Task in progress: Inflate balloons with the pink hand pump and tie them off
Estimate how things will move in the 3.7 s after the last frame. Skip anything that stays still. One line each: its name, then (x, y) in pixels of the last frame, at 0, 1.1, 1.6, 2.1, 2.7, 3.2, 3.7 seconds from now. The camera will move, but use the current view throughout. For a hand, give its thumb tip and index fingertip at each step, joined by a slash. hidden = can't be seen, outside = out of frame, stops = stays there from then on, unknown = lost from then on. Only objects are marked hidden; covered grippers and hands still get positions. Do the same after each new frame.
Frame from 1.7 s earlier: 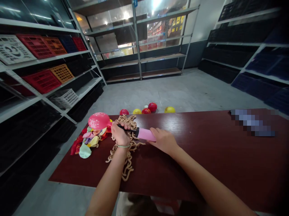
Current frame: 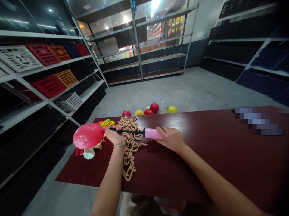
pink birthday balloon: (89, 136) (110, 121) (103, 123) (88, 119) (107, 113) (95, 123) (95, 124)
pink hand pump: (152, 134) (142, 140) (147, 141) (150, 127) (151, 129) (154, 129) (164, 125)
left hand: (112, 124)/(112, 127) (126, 123)/(128, 125) (120, 124)/(124, 127) (114, 117)/(114, 117) (128, 119)/(129, 122) (120, 121)/(122, 123) (121, 120)/(123, 122)
right hand: (156, 138)/(157, 130) (148, 149)/(150, 142) (156, 150)/(156, 142) (160, 131)/(156, 123) (159, 134)/(155, 125) (163, 133)/(160, 125) (171, 127)/(168, 121)

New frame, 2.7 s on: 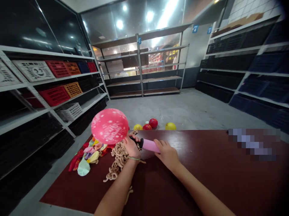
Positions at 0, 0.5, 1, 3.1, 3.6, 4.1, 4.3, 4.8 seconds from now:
pink birthday balloon: (110, 126) (97, 135) (97, 136) (96, 137) (105, 123) (100, 131) (107, 121) (96, 137)
pink hand pump: (150, 145) (153, 146) (163, 142) (162, 142) (151, 146) (149, 147) (152, 145) (148, 148)
left hand: (128, 133)/(130, 136) (121, 135)/(123, 137) (122, 134)/(124, 136) (122, 133)/(124, 136) (126, 134)/(130, 137) stops
right hand: (158, 151)/(154, 141) (162, 150)/(159, 142) (170, 145)/(167, 138) (170, 145)/(166, 137) (162, 150)/(158, 141) (159, 152)/(156, 143) (162, 150)/(158, 141) (158, 154)/(156, 145)

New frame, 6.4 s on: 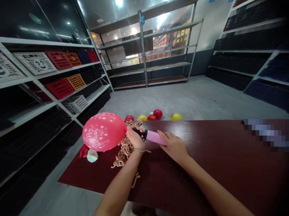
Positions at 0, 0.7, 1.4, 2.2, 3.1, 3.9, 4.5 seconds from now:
pink birthday balloon: (104, 131) (96, 118) (148, 108) (162, 117) (173, 118) (175, 118) (158, 114)
pink hand pump: (154, 137) (158, 144) (158, 150) (160, 150) stops
left hand: (131, 125)/(135, 128) (122, 119)/(123, 124) (147, 130)/(147, 139) (157, 141)/(155, 144) (155, 133)/(155, 141) (158, 139)/(158, 137) (142, 130)/(144, 129)
right hand: (163, 142)/(158, 131) (165, 145)/(160, 136) (167, 153)/(158, 141) (160, 139)/(150, 132) (163, 136)/(158, 134) (164, 136)/(159, 134) (150, 134)/(145, 131)

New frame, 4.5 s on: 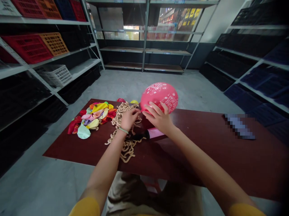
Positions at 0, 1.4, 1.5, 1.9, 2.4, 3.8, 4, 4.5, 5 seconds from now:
pink birthday balloon: (159, 98) (162, 106) (163, 106) (159, 108) (161, 102) (144, 92) (155, 100) (158, 103) (153, 103)
short beige string: hidden (152, 95) (149, 88) (141, 98) (145, 106) (145, 110) (144, 112) (148, 109) (150, 112)
left hand: (140, 112)/(141, 112) (141, 113)/(142, 113) (143, 113)/(144, 114) (142, 112)/(144, 112) (141, 110)/(143, 111) (138, 107)/(139, 110) (138, 109)/(138, 111) (143, 115)/(146, 110) (153, 118)/(150, 120)
right hand: (149, 117)/(143, 114) (160, 78)/(157, 79) (157, 69)/(155, 71) (147, 90)/(143, 92) (153, 107)/(149, 105) unknown

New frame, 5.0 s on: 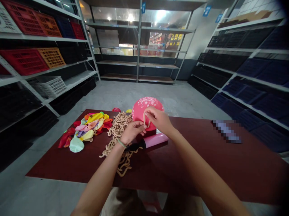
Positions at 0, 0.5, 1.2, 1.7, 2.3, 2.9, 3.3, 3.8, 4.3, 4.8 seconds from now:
pink birthday balloon: (148, 112) (148, 110) (156, 112) (150, 110) (147, 109) (147, 109) (148, 109) (147, 109) (148, 110) (152, 110)
short beige string: (145, 121) (149, 123) (146, 126) stops
right hand: (148, 113)/(145, 114) (152, 120)/(152, 118) (155, 125)/(156, 129) (152, 130)/(152, 130) (151, 129)/(151, 129) (154, 129)/(154, 130) (155, 127)/(152, 127) (153, 129)/(151, 128) (151, 130)/(149, 132) (152, 128)/(150, 126)

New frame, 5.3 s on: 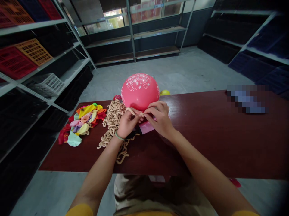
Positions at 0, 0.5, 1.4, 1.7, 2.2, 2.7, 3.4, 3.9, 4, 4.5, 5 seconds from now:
pink birthday balloon: (140, 92) (145, 91) (148, 92) (149, 92) (146, 80) (135, 85) hidden hidden hidden hidden hidden
short beige string: (140, 115) (141, 111) (141, 112) (140, 112) (136, 102) hidden hidden hidden hidden hidden hidden
mint green balloon: (74, 139) (74, 139) (74, 139) (74, 139) (74, 139) (74, 139) (74, 139) (74, 139) (72, 138) (119, 125) (132, 116)
left hand: (141, 115)/(140, 114) (138, 110)/(136, 112) (136, 110)/(137, 111) (136, 109)/(137, 110) (137, 112)/(135, 104) (133, 108)/(134, 105) (100, 129)/(102, 127) (85, 141)/(83, 141) (84, 140)/(85, 141) (109, 115)/(111, 115) (126, 107)/(128, 108)
right hand: (145, 114)/(145, 114) (151, 112)/(149, 111) (150, 114)/(151, 118) (149, 114)/(151, 118) (151, 111)/(149, 106) (151, 111)/(147, 102) (134, 130)/(128, 127) (126, 145)/(119, 144) (126, 145)/(120, 143) (139, 123)/(135, 115) (143, 118)/(138, 116)

